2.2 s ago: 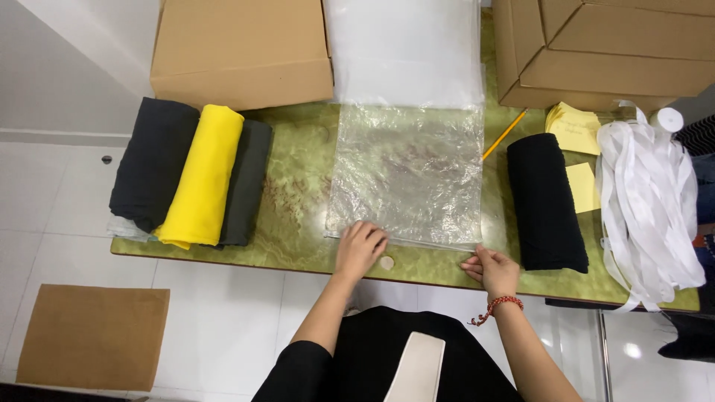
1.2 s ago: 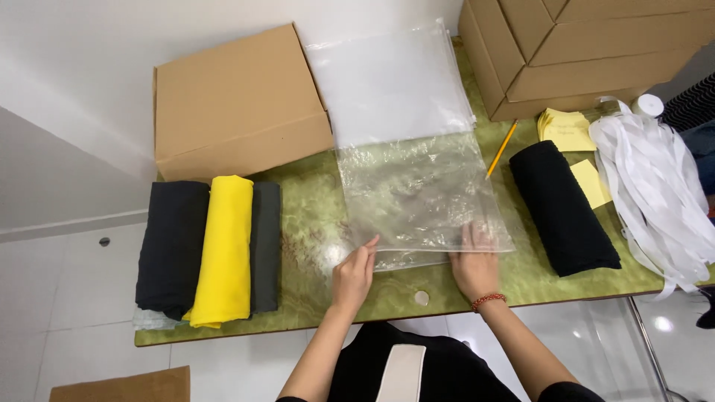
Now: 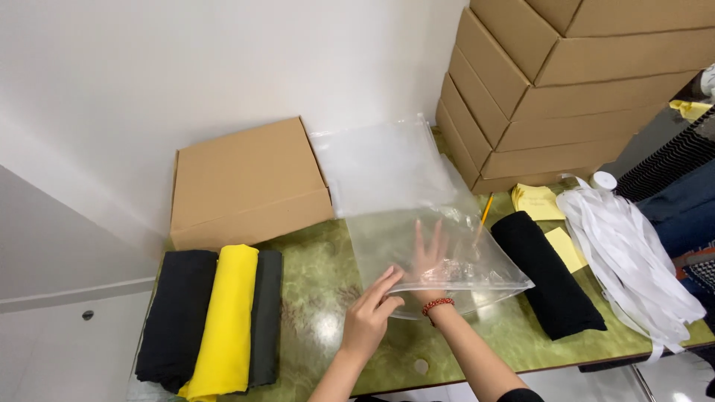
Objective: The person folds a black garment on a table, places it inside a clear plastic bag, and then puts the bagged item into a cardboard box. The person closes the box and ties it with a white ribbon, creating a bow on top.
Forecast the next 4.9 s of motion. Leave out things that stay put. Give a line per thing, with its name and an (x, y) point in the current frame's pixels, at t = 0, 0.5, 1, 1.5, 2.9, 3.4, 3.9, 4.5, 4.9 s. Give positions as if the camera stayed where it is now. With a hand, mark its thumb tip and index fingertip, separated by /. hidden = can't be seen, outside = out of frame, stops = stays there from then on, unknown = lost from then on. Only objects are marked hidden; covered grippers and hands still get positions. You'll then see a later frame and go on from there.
clear plastic bag: (430, 248) (415, 251) (413, 256) (410, 259) (434, 248) (428, 248) (429, 251) (444, 249) (447, 245)
rolled black garment: (546, 275) (546, 275) (537, 283) (549, 308) (477, 281) (463, 269) (442, 251) (473, 263) (467, 263)
left hand: (395, 297)/(399, 303) (390, 314)/(402, 293) (387, 326)/(408, 301) (407, 324)/(415, 299) (432, 341)/(456, 302) (421, 329)/(417, 312) (420, 330)/(392, 310) (404, 330)/(403, 332) (413, 304)/(433, 325)
right hand: (383, 261)/(416, 219) (458, 291)/(455, 297) (532, 292)/(565, 268) (524, 296)/(543, 280) (472, 269)/(484, 267) (449, 277)/(487, 264) (463, 253)/(484, 245) (488, 311)/(504, 273) (467, 311)/(453, 270)

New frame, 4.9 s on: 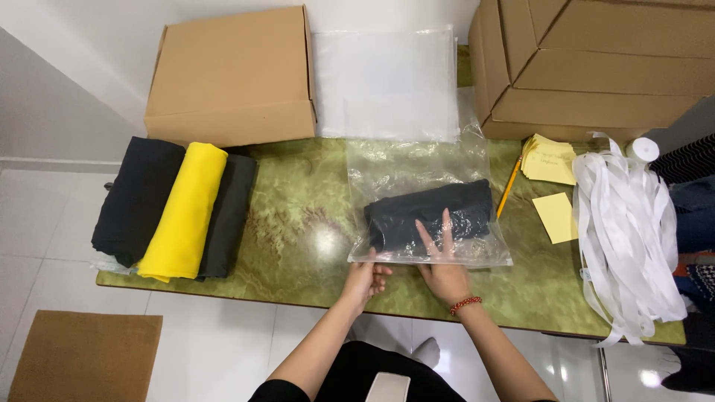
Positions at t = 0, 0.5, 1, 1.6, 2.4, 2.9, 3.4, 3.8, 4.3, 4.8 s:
clear plastic bag: (425, 192) (415, 188) (411, 185) (412, 176) (378, 139) (423, 199) (403, 176) (416, 169) (412, 170) (404, 147)
rolled black garment: (429, 216) (413, 202) (413, 203) (410, 190) (375, 114) (417, 161) (374, 134) (411, 128) (383, 113) (371, 86)
left hand: (373, 244)/(389, 267) (354, 254)/(332, 225) (366, 239)/(370, 233) (370, 241)/(374, 217) (337, 211)/(331, 172) (378, 204)/(362, 180) (356, 217)/(330, 177) (354, 177)/(334, 156) (367, 161)/(330, 152) (363, 165)/(344, 160)
right hand: (422, 263)/(417, 219) (420, 239)/(405, 192) (421, 208)/(430, 221) (411, 181)/(426, 218) (371, 119)/(376, 125) (416, 168)/(449, 187) (376, 170)/(393, 134) (408, 134)/(441, 162) (378, 114)/(413, 130) (377, 101)/(387, 98)

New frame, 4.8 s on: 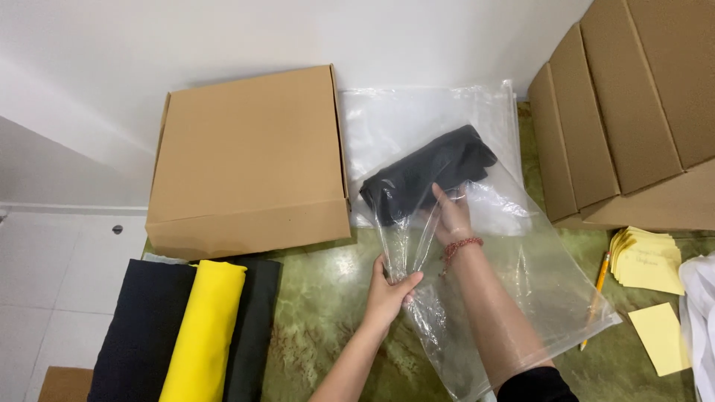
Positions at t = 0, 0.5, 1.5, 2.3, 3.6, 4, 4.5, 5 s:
clear plastic bag: (475, 257) (490, 275) (447, 288) (434, 315) (437, 287) (431, 302) (440, 303) (437, 301)
rolled black garment: (428, 173) (430, 181) (439, 193) (447, 213) stops
left hand: (421, 276)/(390, 254) (422, 311)/(420, 316) (372, 341)/(366, 337) (376, 290)/(357, 258) (393, 270)/(419, 241) (389, 293)/(382, 260) (402, 367)/(397, 329) (355, 373)/(345, 336)
right hand: (432, 185)/(443, 177) (520, 256)/(584, 240) (548, 378)/(548, 375) (513, 298)/(536, 273) (444, 259)/(468, 231) (460, 298)/(473, 270) (404, 362)/(413, 328) (414, 375)/(423, 344)

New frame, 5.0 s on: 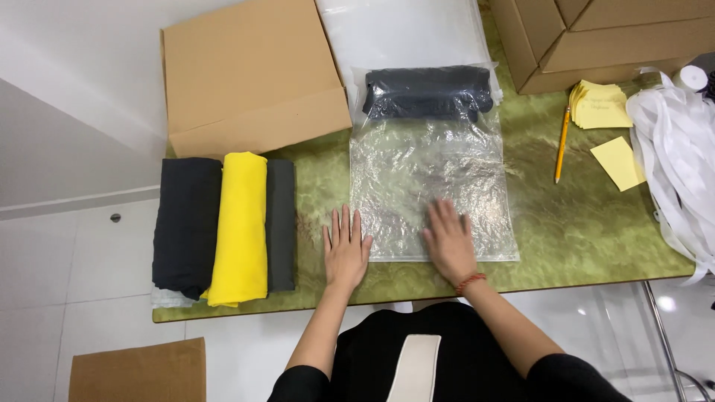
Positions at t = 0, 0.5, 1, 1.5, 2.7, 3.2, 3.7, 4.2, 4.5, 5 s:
clear plastic bag: (430, 163) (430, 163) (430, 168) (431, 163) (448, 129) (437, 176) (447, 193) stops
rolled black garment: (428, 93) (428, 93) (428, 93) (430, 93) (439, 114) (438, 153) (449, 174) (448, 177) stops
left hand: (372, 237)/(358, 212) (370, 241)/(353, 215) (359, 183)/(345, 175) (362, 152)/(358, 162) (369, 131)/(370, 133) (365, 210)/(364, 216) (369, 211)/(364, 211) (398, 151)/(383, 157) (392, 150)/(380, 157) (360, 147)/(354, 143)
right hand: (421, 228)/(425, 205) (442, 237)/(443, 211) (498, 181)/(507, 176) (495, 152)/(504, 155) (548, 142)/(543, 158) (518, 204)/(518, 213) (531, 217)/(538, 221) (494, 151)/(498, 163) (506, 152)/(509, 163) (527, 135)/(526, 129)

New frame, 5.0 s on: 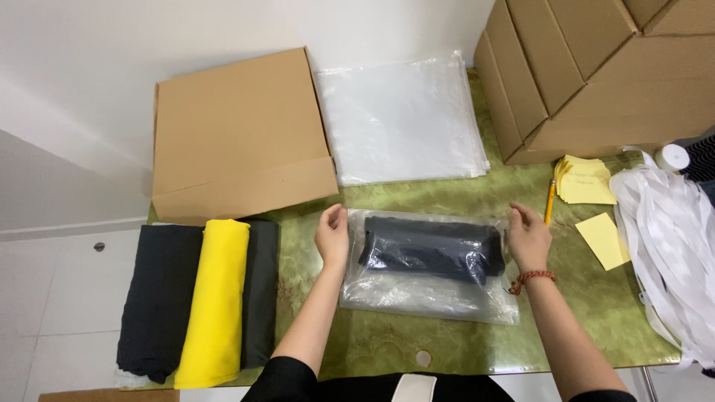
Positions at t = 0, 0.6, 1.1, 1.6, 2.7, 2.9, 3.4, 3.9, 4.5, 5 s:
clear plastic bag: (430, 266) (426, 267) (427, 268) (425, 267) (425, 267) (425, 267) (425, 267) (425, 267) (425, 268) (427, 293)
rolled black garment: (431, 249) (423, 251) (427, 251) (427, 250) (427, 250) (427, 250) (427, 250) (427, 250) (427, 253) (432, 278)
cardboard box with hinged lid: (242, 134) (242, 134) (241, 138) (241, 137) (296, 144) (349, 158) (378, 117) (369, 110) stops
left hand: (345, 212)/(340, 206) (297, 207)/(292, 213) (284, 191)/(280, 196) (281, 178)/(287, 175) (338, 212)/(344, 214) (398, 211)/(410, 224) outside (360, 45)/(357, 39) (353, 239)/(331, 240) (373, 284)/(363, 281)
right hand: (512, 211)/(511, 204) (460, 227)/(468, 208) (486, 226)/(506, 217) (486, 230)/(515, 207) (398, 159)/(405, 172) (463, 182)/(473, 183) (472, 190)/(471, 204) (466, 199)/(466, 194) (474, 244)/(483, 257) (479, 279)/(484, 292)

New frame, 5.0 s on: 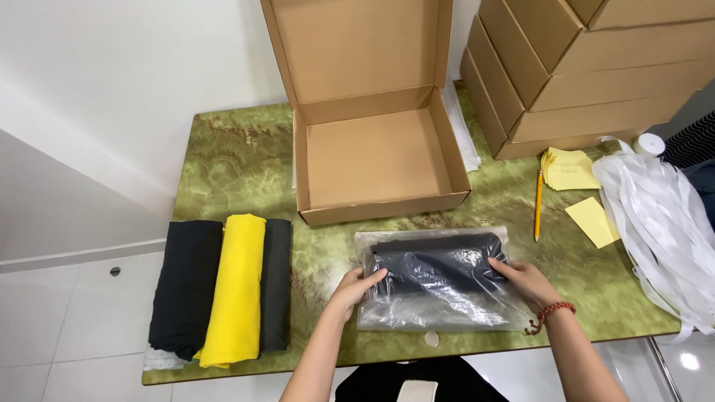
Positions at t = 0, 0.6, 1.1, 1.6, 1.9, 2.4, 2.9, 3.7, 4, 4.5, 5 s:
clear plastic bag: (433, 278) (431, 219) (381, 157) (384, 158) (384, 158) (384, 158) hidden hidden hidden hidden hidden
rolled black garment: (437, 262) (433, 205) (381, 144) (380, 146) (380, 146) (380, 146) hidden hidden hidden hidden hidden
cardboard box with hinged lid: (375, 121) (375, 121) (375, 121) (374, 109) (373, 106) (384, 127) (382, 154) (378, 160) (380, 137) (412, 164) (410, 175)
left hand: (383, 271)/(373, 272) (368, 223)/(363, 212) (330, 160)/(320, 162) (329, 162)/(321, 152) (306, 168)/(308, 161) (277, 189)/(280, 179) (275, 212)/(287, 208) (315, 209)/(299, 199) (290, 168)/(269, 151) (240, 150)/(272, 157) (250, 126)/(255, 175)
right hand: (482, 260)/(488, 275) (498, 213)/(496, 209) (422, 143)/(427, 141) (430, 47)/(443, 30) (438, 54)/(448, 44) (495, 67)/(522, 41) (477, 197)/(468, 182) (468, 215)/(462, 198) (482, 158)/(479, 135) (552, 114)/(541, 107) (556, 114)/(552, 136)

